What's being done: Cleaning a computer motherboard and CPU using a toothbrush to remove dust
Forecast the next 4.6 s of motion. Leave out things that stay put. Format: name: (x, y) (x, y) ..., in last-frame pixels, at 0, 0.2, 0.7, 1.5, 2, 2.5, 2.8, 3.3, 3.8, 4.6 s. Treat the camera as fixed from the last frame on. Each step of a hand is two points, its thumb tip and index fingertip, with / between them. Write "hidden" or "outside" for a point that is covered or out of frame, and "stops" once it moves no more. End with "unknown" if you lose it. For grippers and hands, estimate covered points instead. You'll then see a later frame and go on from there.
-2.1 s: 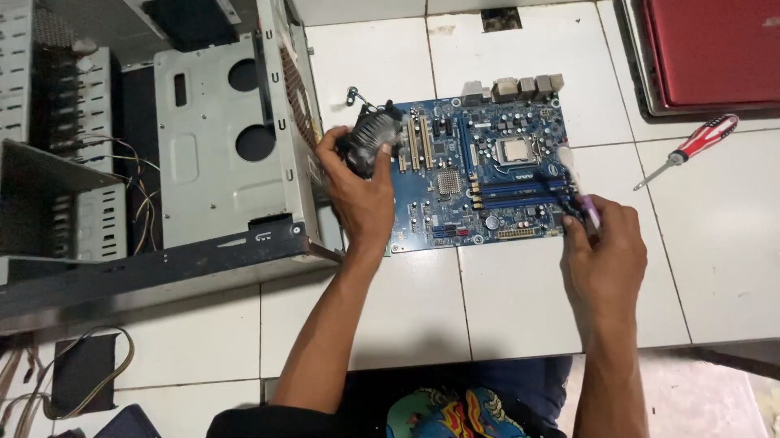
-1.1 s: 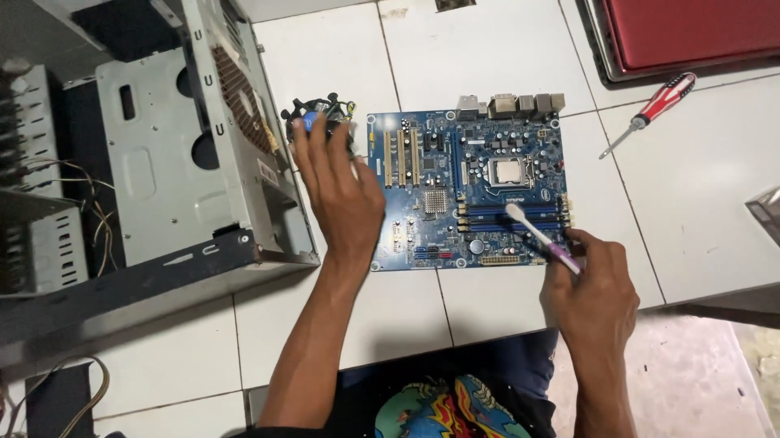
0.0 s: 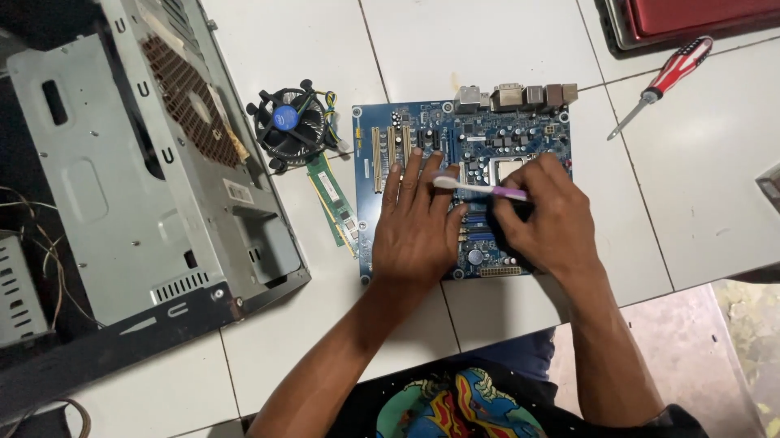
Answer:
purple and white toothbrush: (483, 189) (579, 171) (618, 170) (497, 155) (507, 138) (469, 240) (461, 212) (487, 227) (481, 225) (471, 222)
square CPU chip: (509, 169) (509, 169) (509, 169) (511, 175) (508, 173) (472, 209) (430, 200) (430, 195) (435, 198) (437, 198)
left hand: (469, 204)/(456, 167) (464, 203)/(456, 165) (463, 204)/(456, 168) (467, 203)/(454, 168) (466, 203)/(453, 168) (464, 221)/(466, 162) (422, 194)/(439, 156) (425, 195)/(444, 152) (429, 198)/(449, 158) (432, 199)/(450, 155)
right hand: (500, 193)/(511, 194) (580, 183)/(582, 192) (612, 180)/(629, 169) (497, 185)/(530, 172) (494, 176)/(535, 168) (462, 197)/(490, 208) (476, 247)/(473, 212) (506, 269)/(497, 227) (510, 269)/(494, 230) (489, 269)/(480, 230)

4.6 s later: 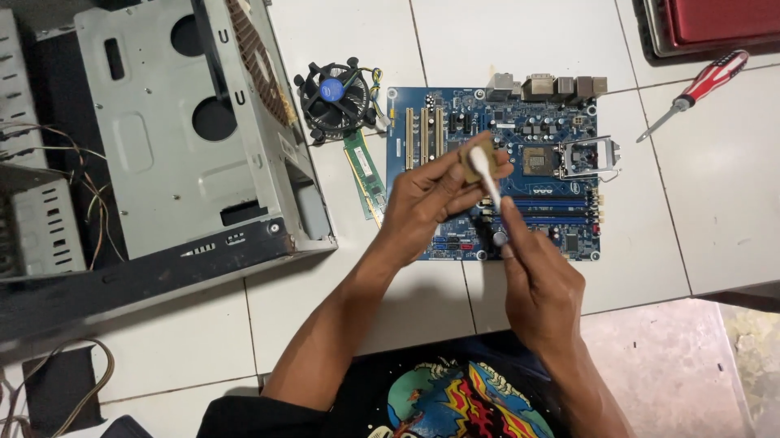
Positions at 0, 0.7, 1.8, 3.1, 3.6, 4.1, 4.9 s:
purple and white toothbrush: (497, 200) (534, 198) (568, 160) (499, 197) (491, 195) (486, 206) (483, 197)
blue motherboard: (492, 173) (527, 159) (502, 154) (482, 143) stops
square CPU chip: (477, 159) (408, 142) (486, 218) (463, 168) (454, 160) (455, 164) (448, 160)
left hand: (465, 170)/(484, 132) (403, 149)/(420, 116) (480, 205)/(503, 218) (450, 179)/(458, 141) (445, 171)/(452, 133) (449, 172)/(460, 135) (440, 172)/(453, 133)
right hand: (512, 246)/(506, 207) (566, 232)/(555, 207) (586, 194)/(583, 163) (529, 250)/(514, 210) (523, 251)/(507, 213) (520, 256)/(501, 220) (517, 251)/(498, 213)

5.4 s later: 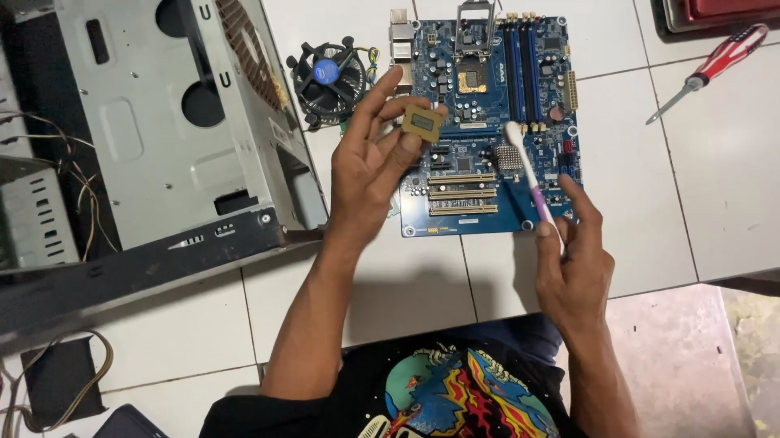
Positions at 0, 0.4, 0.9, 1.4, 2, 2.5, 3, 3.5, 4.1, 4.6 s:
purple and white toothbrush: (533, 183) (531, 187) (552, 167) (491, 229) (499, 224) (485, 230) (449, 205) (443, 203) (521, 172) (566, 167)
blue motherboard: (490, 125) (489, 122) (498, 110) stops
square CPU chip: (422, 123) (380, 174) (379, 167) stops
left hand: (419, 137)/(394, 74) (382, 183)/(380, 150) (381, 189)/(383, 169) (465, 215)/(440, 173) (468, 215)/(441, 174) (468, 221)/(440, 171) (443, 205)/(403, 152) (442, 198)/(395, 152) (468, 220)/(436, 165) (469, 217)/(442, 173)
right hand: (547, 225)/(568, 182) (543, 224)/(546, 196) (567, 210)/(570, 176) (508, 274)/(503, 237) (527, 266)/(513, 234) (511, 271)/(500, 241) (456, 253)/(458, 212) (449, 253)/(450, 207) (555, 211)/(536, 177) (595, 198)/(584, 174)

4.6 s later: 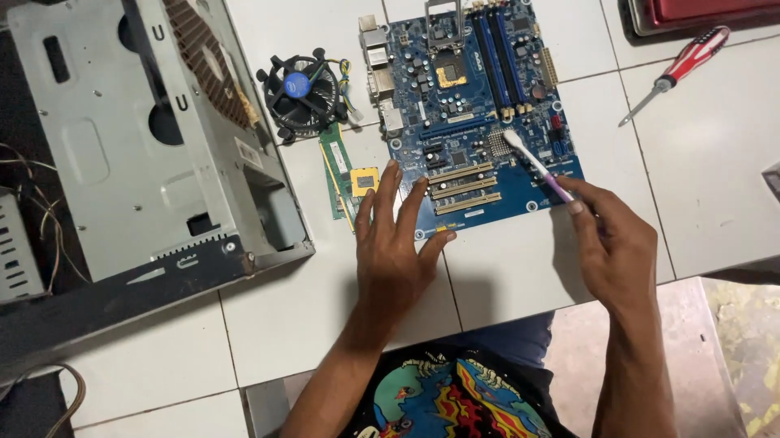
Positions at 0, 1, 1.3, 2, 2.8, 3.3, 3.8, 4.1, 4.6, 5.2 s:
purple and white toothbrush: (546, 174) (539, 173) (518, 152) (481, 142) (535, 123) (554, 188) (610, 129) (530, 96) (535, 110) (548, 191)
right hand: (576, 204)/(563, 180) (568, 205)/(553, 180) (571, 160)/(549, 145) (518, 132)/(518, 132) (576, 119)/(578, 116) (578, 222)/(583, 224) (612, 170)/(628, 136) (545, 115)/(537, 87) (550, 119)/(539, 99) (572, 228)/(561, 202)

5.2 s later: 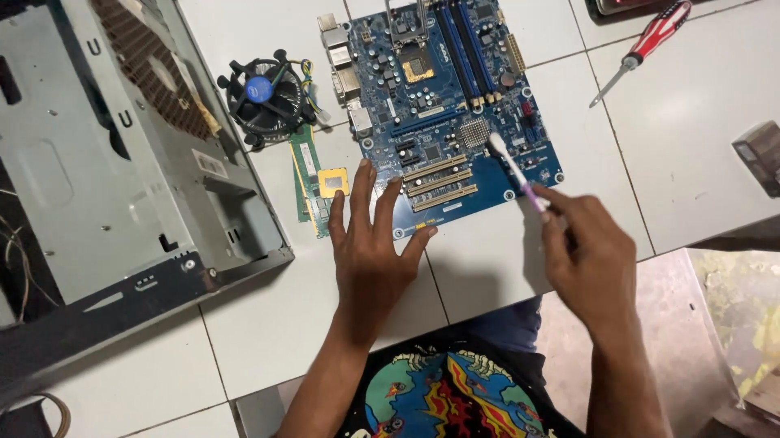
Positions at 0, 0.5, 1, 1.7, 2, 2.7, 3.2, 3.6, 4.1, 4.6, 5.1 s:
purple and white toothbrush: (522, 180) (504, 169) (495, 179) (489, 165) (484, 156) (495, 175) (493, 156) (490, 154) (494, 170) (500, 205) (498, 214)
right hand: (548, 215)/(535, 190) (526, 202)/(516, 172) (515, 212)/(501, 186) (512, 198)/(498, 175) (500, 191)/(489, 166) (513, 207)/(502, 185) (513, 188)/(501, 164) (507, 186)/(496, 161) (509, 206)/(500, 177) (517, 246)/(507, 218) (524, 254)/(507, 223)

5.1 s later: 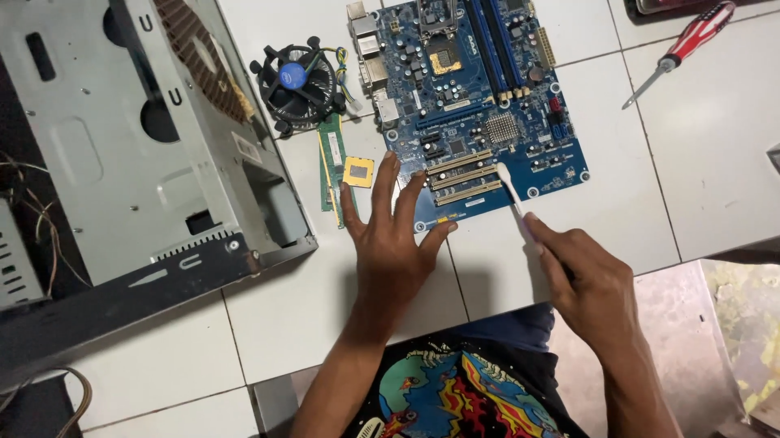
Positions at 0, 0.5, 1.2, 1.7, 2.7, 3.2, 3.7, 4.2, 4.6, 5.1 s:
purple and white toothbrush: (522, 211) (540, 208) (485, 220) (478, 233) (497, 221) (589, 213) (584, 165) (586, 132) (591, 109) (561, 86)
right hand: (547, 251)/(531, 219) (572, 243)/(556, 215) (517, 261)/(497, 230) (521, 272)/(493, 241) (547, 242)/(510, 221) (631, 238)/(604, 216) (636, 212)/(604, 173) (632, 169)/(606, 133) (636, 137)/(609, 109) (612, 118)/(578, 84)

